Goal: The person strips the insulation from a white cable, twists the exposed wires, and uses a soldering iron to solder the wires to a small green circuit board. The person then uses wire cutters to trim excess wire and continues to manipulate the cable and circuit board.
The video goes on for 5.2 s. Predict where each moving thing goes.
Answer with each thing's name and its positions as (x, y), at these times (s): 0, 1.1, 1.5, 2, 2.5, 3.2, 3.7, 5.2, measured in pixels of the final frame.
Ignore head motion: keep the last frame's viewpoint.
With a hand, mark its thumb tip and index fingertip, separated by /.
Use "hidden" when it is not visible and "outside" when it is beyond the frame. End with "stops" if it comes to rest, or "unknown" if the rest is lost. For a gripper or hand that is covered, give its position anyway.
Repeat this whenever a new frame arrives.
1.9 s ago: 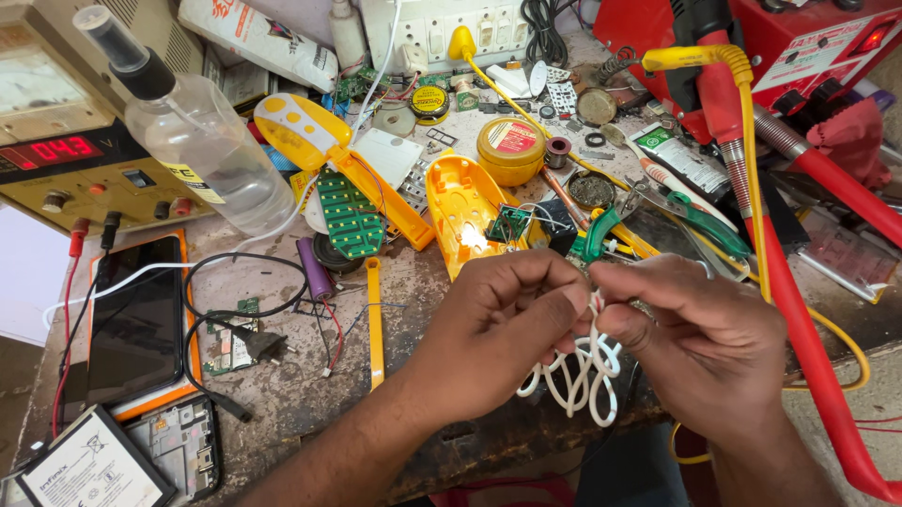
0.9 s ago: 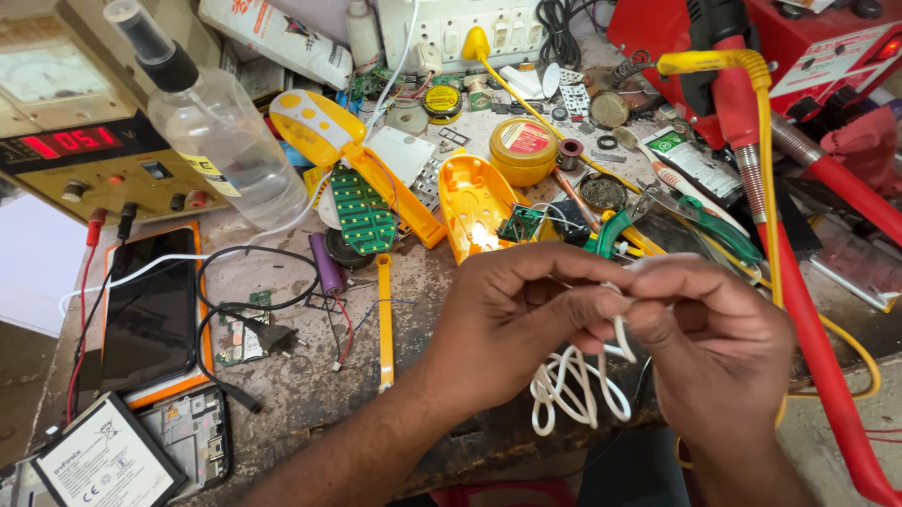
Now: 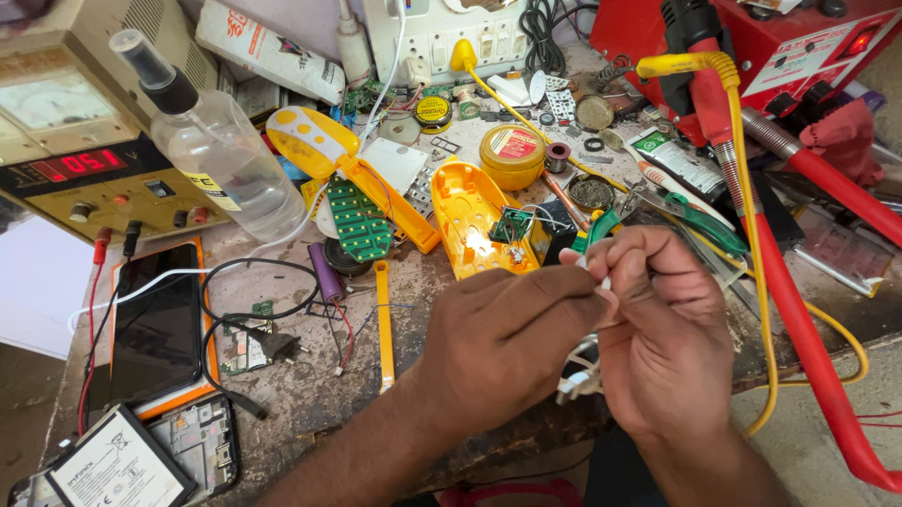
white cable: (581, 369) (546, 340) (546, 343) (536, 322) (538, 317) (547, 314) (546, 321) (554, 344)
small metal blade: hidden hidden hidden hidden hidden (613, 311) (597, 318) (596, 284)
left hand: (580, 325)/(604, 297) (550, 249)/(560, 265) (536, 235)/(549, 249) (532, 228)/(538, 224) (531, 227)/(535, 218) (527, 229)/(530, 213) (541, 247)/(545, 230) (563, 280)/(561, 262)
right hand: (632, 254)/(618, 263) (574, 266)/(583, 263) (578, 293)/(592, 289) (572, 251)/(577, 249) (574, 230)/(573, 225) (607, 248)/(610, 219) (595, 323)/(606, 307) (612, 307)/(617, 285)

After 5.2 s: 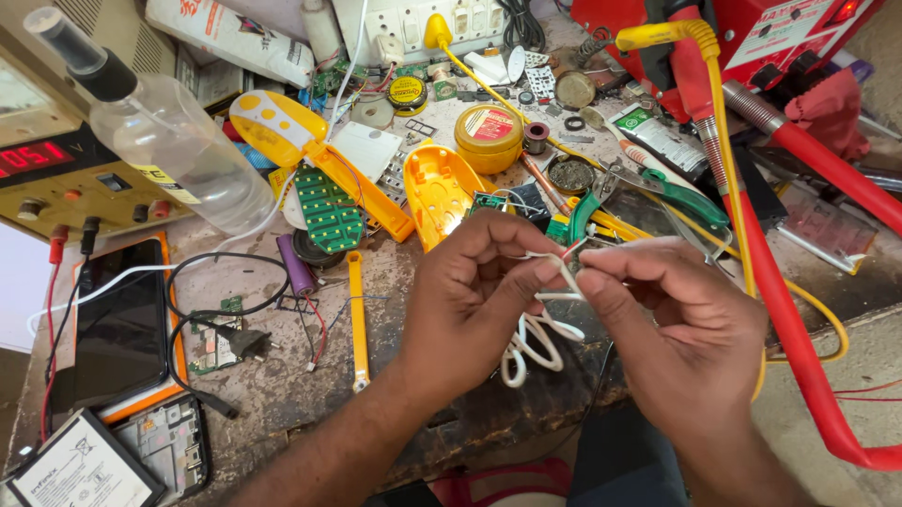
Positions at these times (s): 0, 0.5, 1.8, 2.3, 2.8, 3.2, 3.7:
white cable: (536, 331) (568, 297) (606, 234) stops
left hand: (542, 266)/(540, 248) (527, 247)/(525, 234) (543, 273)/(542, 268) stops
right hand: (592, 292)/(597, 270) (605, 256)/(606, 245) (577, 290)/(575, 269) (575, 291)/(572, 272) (578, 292)/(576, 270) (574, 291)/(573, 273) (568, 297)/(567, 277)

